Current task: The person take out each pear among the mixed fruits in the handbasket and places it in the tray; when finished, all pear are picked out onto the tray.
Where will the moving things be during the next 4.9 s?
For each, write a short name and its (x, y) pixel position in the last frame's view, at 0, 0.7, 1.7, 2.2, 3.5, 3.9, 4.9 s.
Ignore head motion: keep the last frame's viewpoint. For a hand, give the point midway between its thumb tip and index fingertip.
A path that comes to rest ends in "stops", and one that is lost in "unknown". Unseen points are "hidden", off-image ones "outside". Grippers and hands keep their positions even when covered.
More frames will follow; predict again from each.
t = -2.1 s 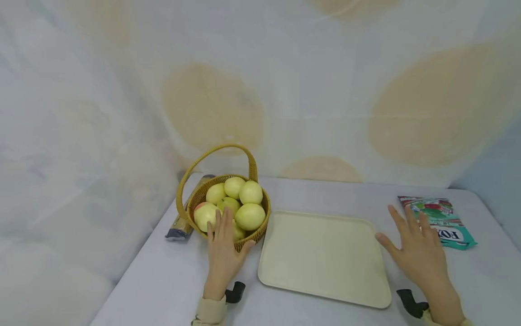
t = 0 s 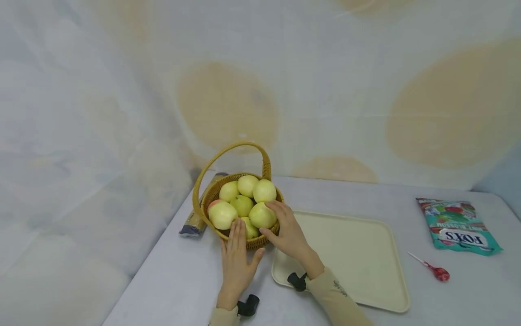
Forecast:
yellow-green pear: (262, 216) (260, 216) (295, 208) (298, 211) (296, 215) stops
right hand: (264, 217) (255, 215) (293, 203) (297, 205) (295, 208) (300, 205) (270, 198)

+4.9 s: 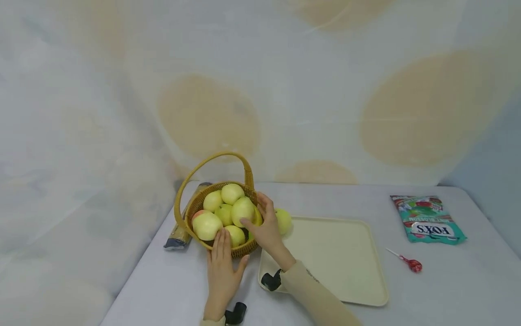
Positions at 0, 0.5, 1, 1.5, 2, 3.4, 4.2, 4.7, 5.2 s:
yellow-green pear: (243, 212) (243, 211) (243, 211) (240, 210) (242, 207) (305, 208) (303, 221) stops
right hand: (252, 206) (246, 200) (243, 200) (239, 204) (242, 202) (305, 203) (300, 216) (301, 210) (285, 201)

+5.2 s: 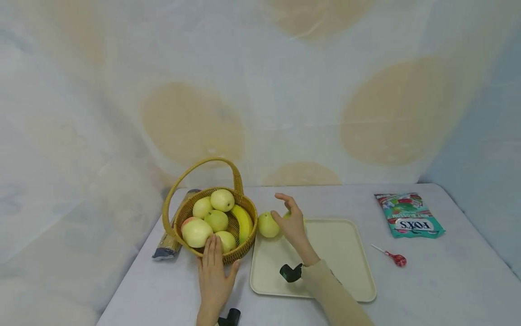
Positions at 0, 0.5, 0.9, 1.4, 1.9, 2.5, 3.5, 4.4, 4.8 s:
yellow-green pear: (197, 233) (197, 233) (197, 233) (197, 233) (196, 233) (198, 230) (251, 200) (321, 198) (331, 206)
left hand: (230, 248) (230, 248) (231, 248) (229, 251) (227, 254) (227, 255) (227, 247) (215, 247) (215, 247)
right hand: (274, 204) (242, 215) (227, 217) (206, 222) (194, 228) (195, 227) (251, 198) (325, 196) (335, 204)

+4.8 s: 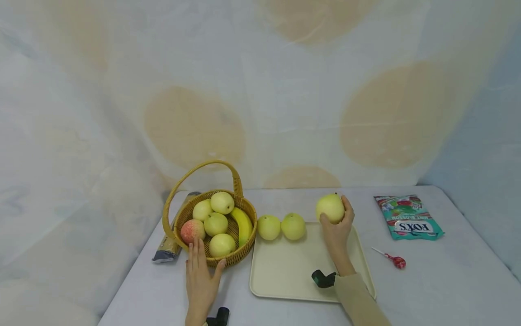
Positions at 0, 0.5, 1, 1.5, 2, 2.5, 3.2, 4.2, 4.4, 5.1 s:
yellow-green pear: (331, 208) (329, 217) (325, 220) (319, 226) stops
right hand: (334, 206) (331, 214) (325, 216) (319, 217) (319, 206) (281, 206) (239, 220) (216, 230) (214, 235) (213, 244)

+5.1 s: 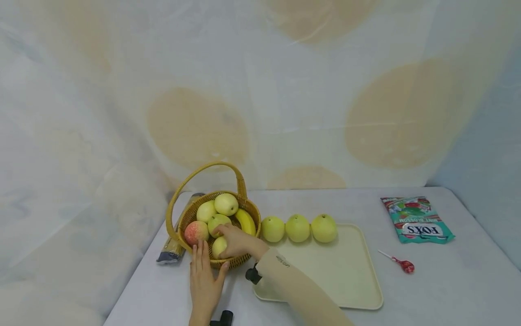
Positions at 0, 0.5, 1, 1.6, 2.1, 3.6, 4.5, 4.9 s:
yellow-green pear: (223, 246) (222, 237) (231, 228) (257, 212) (302, 205) (360, 224) (352, 229) (352, 229)
right hand: (217, 246) (218, 238) (228, 228) (259, 211) (307, 204) (362, 216) (355, 220) (363, 210)

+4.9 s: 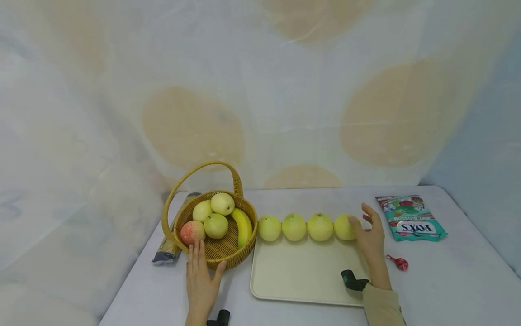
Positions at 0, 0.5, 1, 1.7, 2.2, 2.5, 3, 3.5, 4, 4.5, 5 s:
yellow-green pear: (216, 226) (216, 226) (216, 226) (216, 226) (216, 226) (216, 226) (216, 225) (216, 234) (214, 231) (224, 220) (236, 211)
right hand: (358, 209) (313, 198) (265, 190) (233, 187) (224, 197) (218, 205) (209, 214) (211, 231) (211, 227) (221, 216) (234, 208)

